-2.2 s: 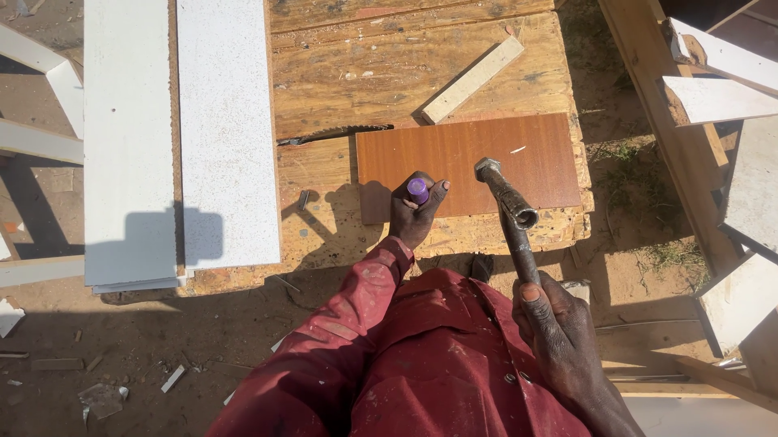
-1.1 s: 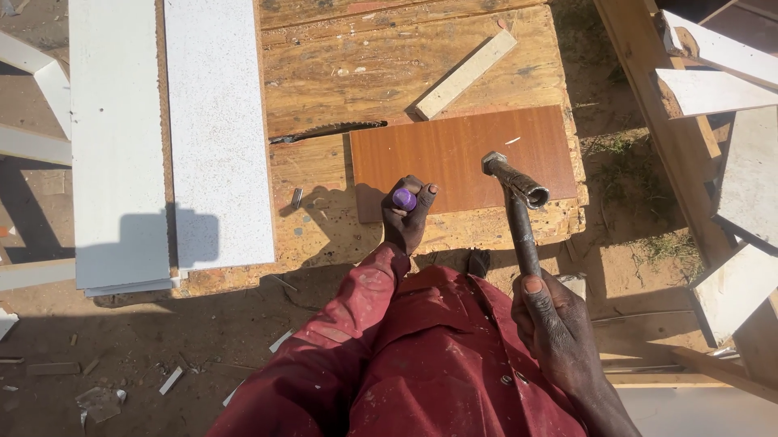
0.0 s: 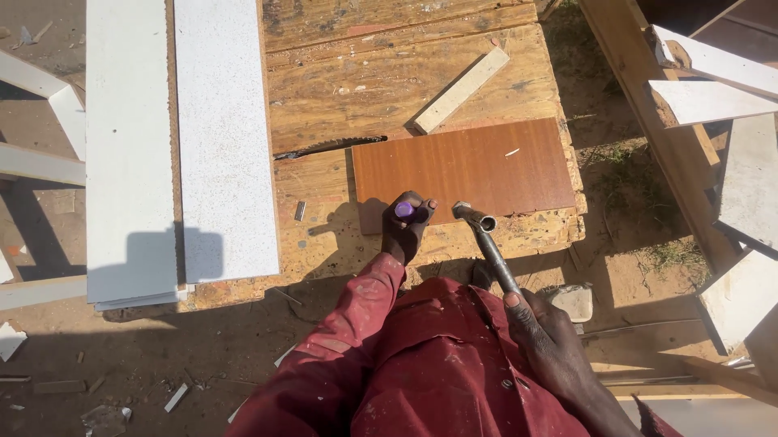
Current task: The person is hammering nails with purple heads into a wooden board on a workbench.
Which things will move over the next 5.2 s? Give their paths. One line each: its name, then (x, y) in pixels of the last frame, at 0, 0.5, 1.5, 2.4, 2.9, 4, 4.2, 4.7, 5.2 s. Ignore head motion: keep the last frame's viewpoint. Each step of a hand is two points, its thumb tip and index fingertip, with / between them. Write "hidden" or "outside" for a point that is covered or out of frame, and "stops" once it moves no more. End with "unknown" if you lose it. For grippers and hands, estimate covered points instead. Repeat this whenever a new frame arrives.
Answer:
metal pipe-and-bolt hammer: (490, 249) (510, 257) (621, 239) outside outside outside (633, 208) (695, 188) (718, 206)
purple-handled chisel: (404, 211) (395, 217) (382, 197) (529, 171) (532, 173) (537, 192) (538, 201) (555, 175) (531, 167)
left hand: (430, 205)/(417, 215) (425, 203)/(415, 216) (408, 191)/(407, 197) (560, 166)/(547, 181) (564, 170)/(553, 186) (565, 190)/(548, 206) (561, 192)/(550, 197) (581, 180)/(552, 193) (560, 168)/(547, 181)
right hand: (504, 295)/(520, 333) (521, 299)/(525, 336) (620, 293)/(608, 339) outside/(763, 317) outside/(766, 304) outside (694, 236)/(712, 264) (728, 239)/(732, 289) (735, 256)/(719, 295)

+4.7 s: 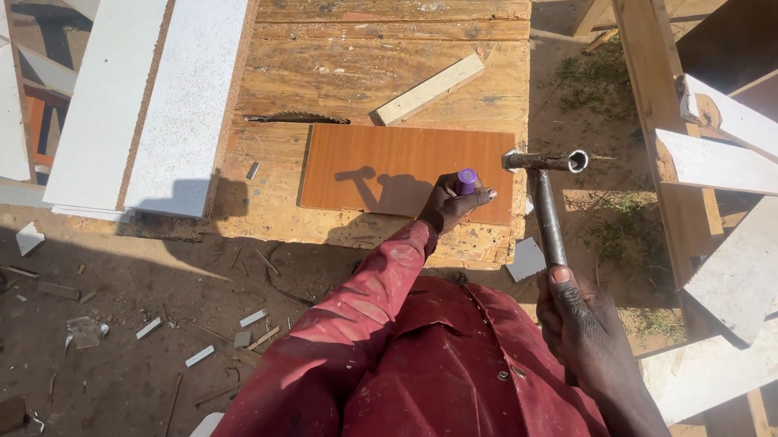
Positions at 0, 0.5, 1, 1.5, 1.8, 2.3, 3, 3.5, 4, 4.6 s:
metal pipe-and-bolt hammer: (545, 209) (576, 236) (568, 240) (730, 325) (588, 191) (538, 222) (588, 241) (584, 239) (695, 180) (690, 209)
purple-handled chisel: (467, 182) (447, 170) (455, 176) (475, 195) (467, 189) (465, 194) (477, 182) (480, 185) (490, 191) (453, 142)
left hand: (490, 192)/(461, 199) (475, 177)/(460, 187) (485, 182)/(466, 195) (499, 204)/(470, 212) (496, 199)/(471, 207) (498, 201)/(476, 207) (504, 191)/(487, 197) (509, 192)/(484, 202) (516, 197)/(490, 206) (467, 149)/(458, 128)
right hand: (557, 264)/(556, 317) (577, 288)/(557, 325) (572, 293)/(560, 332) (648, 344)/(628, 334) (607, 261)/(601, 308) (560, 271)/(572, 313) (587, 290)/(568, 329) (582, 287)/(569, 332) (680, 274)/(627, 304) (652, 279)/(613, 309)

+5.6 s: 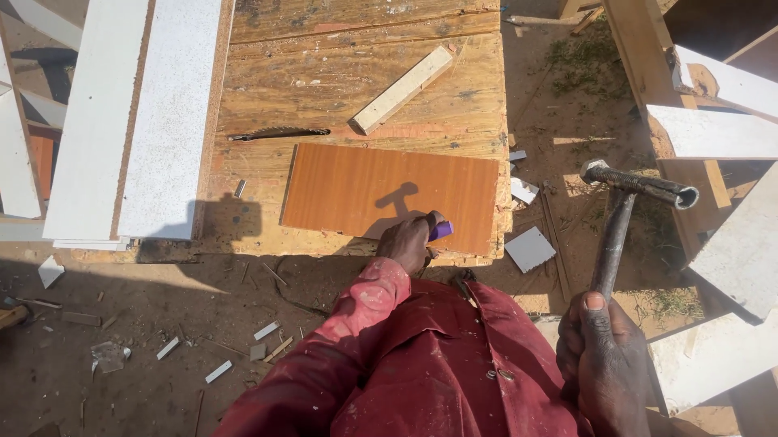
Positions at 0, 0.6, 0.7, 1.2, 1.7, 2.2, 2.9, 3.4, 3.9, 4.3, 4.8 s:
metal pipe-and-bolt hammer: (615, 233) (626, 239) (625, 240) (626, 245) (617, 242) (612, 238) (714, 187) (534, 217) (509, 222) (545, 226) (553, 237)
purple-handled chisel: (440, 229) (431, 156) (434, 158) (454, 163) (453, 164) (452, 163) (470, 190) (462, 185) (467, 192) (428, 171) (436, 177)
brown laminate board: (393, 197) (383, 175) stops
left hand: (432, 252)/(441, 226) (451, 165)/(451, 159) (457, 167)/(456, 165) (478, 174)/(475, 171) (476, 176)/(475, 169) (476, 176)/(472, 172) (496, 206)/(486, 204) (491, 204)/(483, 203) (489, 205)/(479, 201) (457, 179)/(450, 188) (468, 186)/(449, 197)
right hand: (593, 290)/(579, 333) (598, 295)/(580, 335) (600, 296)/(581, 335) (599, 302)/(581, 343) (591, 300)/(577, 342) (587, 297)/(569, 336) (662, 295)/(613, 319) (544, 275)/(551, 322) (519, 269)/(540, 311) (546, 281)/(545, 322) (553, 288)/(547, 331)

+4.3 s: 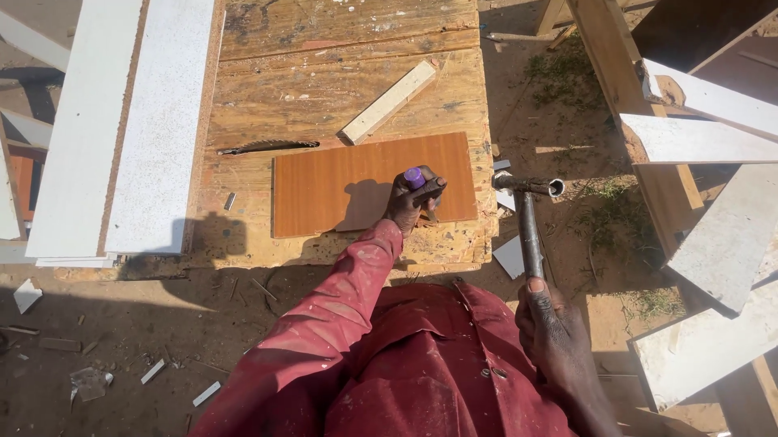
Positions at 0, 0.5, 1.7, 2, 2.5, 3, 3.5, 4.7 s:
metal pipe-and-bolt hammer: (528, 227) (536, 237) (701, 325) (504, 222) (491, 241) (568, 251) (542, 247) (480, 228)
purple-handled chisel: (415, 178) (422, 184) (440, 205) (429, 195) (433, 204) (431, 199) (404, 182) (427, 200)
left hand: (443, 185)/(436, 195) (453, 191)/(436, 202) (465, 214)/(449, 216) (461, 204)/(439, 212) (460, 215)/(452, 218) (457, 203)/(444, 216) (432, 183)/(412, 197) (454, 202)/(436, 209)
right hand: (531, 279)/(531, 319) (537, 285)/(534, 328) (585, 338)/(582, 338) (523, 280)/(534, 321) (511, 287)/(523, 325) (563, 298)/(548, 336) (543, 294)/(533, 337) (522, 288)/(527, 308)

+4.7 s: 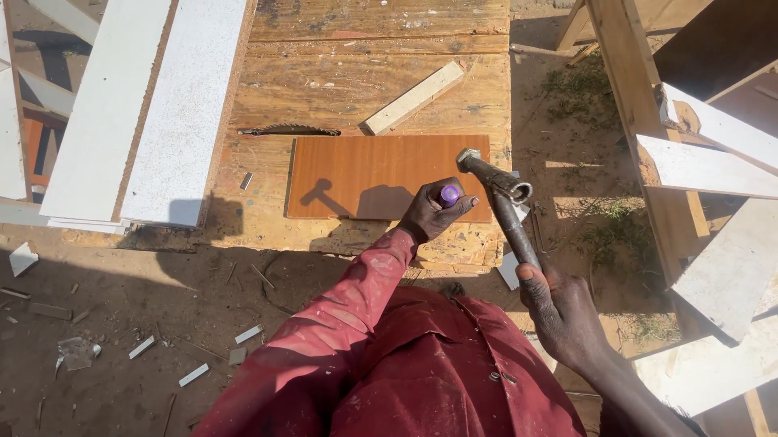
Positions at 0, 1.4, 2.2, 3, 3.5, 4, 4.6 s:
metal pipe-and-bolt hammer: (509, 223) (503, 226) (546, 237) (526, 209) (476, 240) (546, 210) (502, 244)
purple-handled chisel: (449, 195) (450, 196) (429, 180) (425, 189) (422, 193) (431, 192) (432, 203)
left hand: (476, 200)/(456, 205) (476, 203)/(452, 209) (457, 182)/(438, 196) (455, 190)/(439, 203) (451, 187)/(438, 197) (459, 188)/(440, 205) (460, 203)/(442, 213)
right hand: (548, 284)/(548, 306) (525, 278)/(535, 319) (547, 285)/(541, 328) (547, 276)/(550, 313) (500, 279)/(522, 317) (556, 267)/(553, 311) (529, 287)/(530, 260)

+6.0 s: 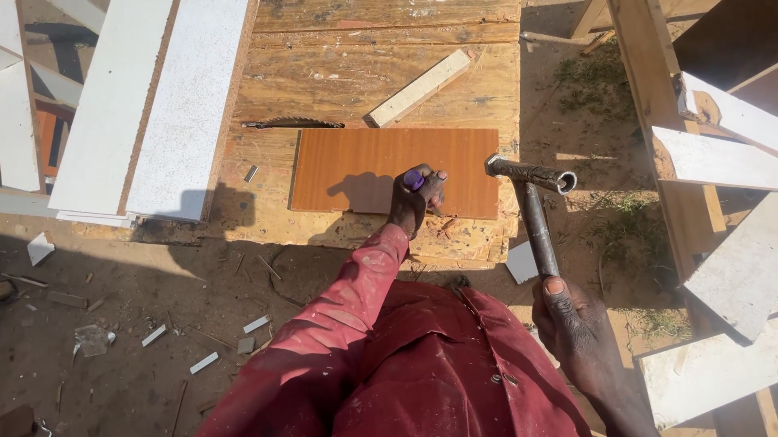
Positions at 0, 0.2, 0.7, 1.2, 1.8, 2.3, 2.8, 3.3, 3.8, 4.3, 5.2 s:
metal pipe-and-bolt hammer: (535, 222) (553, 231) (610, 229) (519, 229) (628, 279) (547, 235) (566, 250) (537, 234) (575, 245) (570, 237) (551, 213)
purple-handled chisel: (413, 180) (434, 182) (454, 201) (431, 189) (452, 216) (425, 179) (441, 201) (449, 211) (438, 172) (446, 172) (457, 173)
left hand: (446, 173)/(431, 194) (465, 176)/(447, 197) (483, 197)/(462, 212) (460, 188)/(444, 204) (479, 206)/(465, 220) (458, 179)/(444, 197) (471, 195)/(450, 211) (477, 219)/(458, 229) (462, 181)/(454, 189) (474, 182)/(460, 186) (484, 183)/(461, 192)
right hand: (553, 277)/(555, 327) (565, 280)/(564, 333) (612, 313)/(573, 335) (540, 282)/(554, 323) (593, 328)/(573, 347) (556, 286)/(553, 329) (567, 306)/(554, 349) (545, 285)/(552, 327) (570, 295)/(558, 337) (566, 289)/(553, 333) (555, 270)/(545, 315)

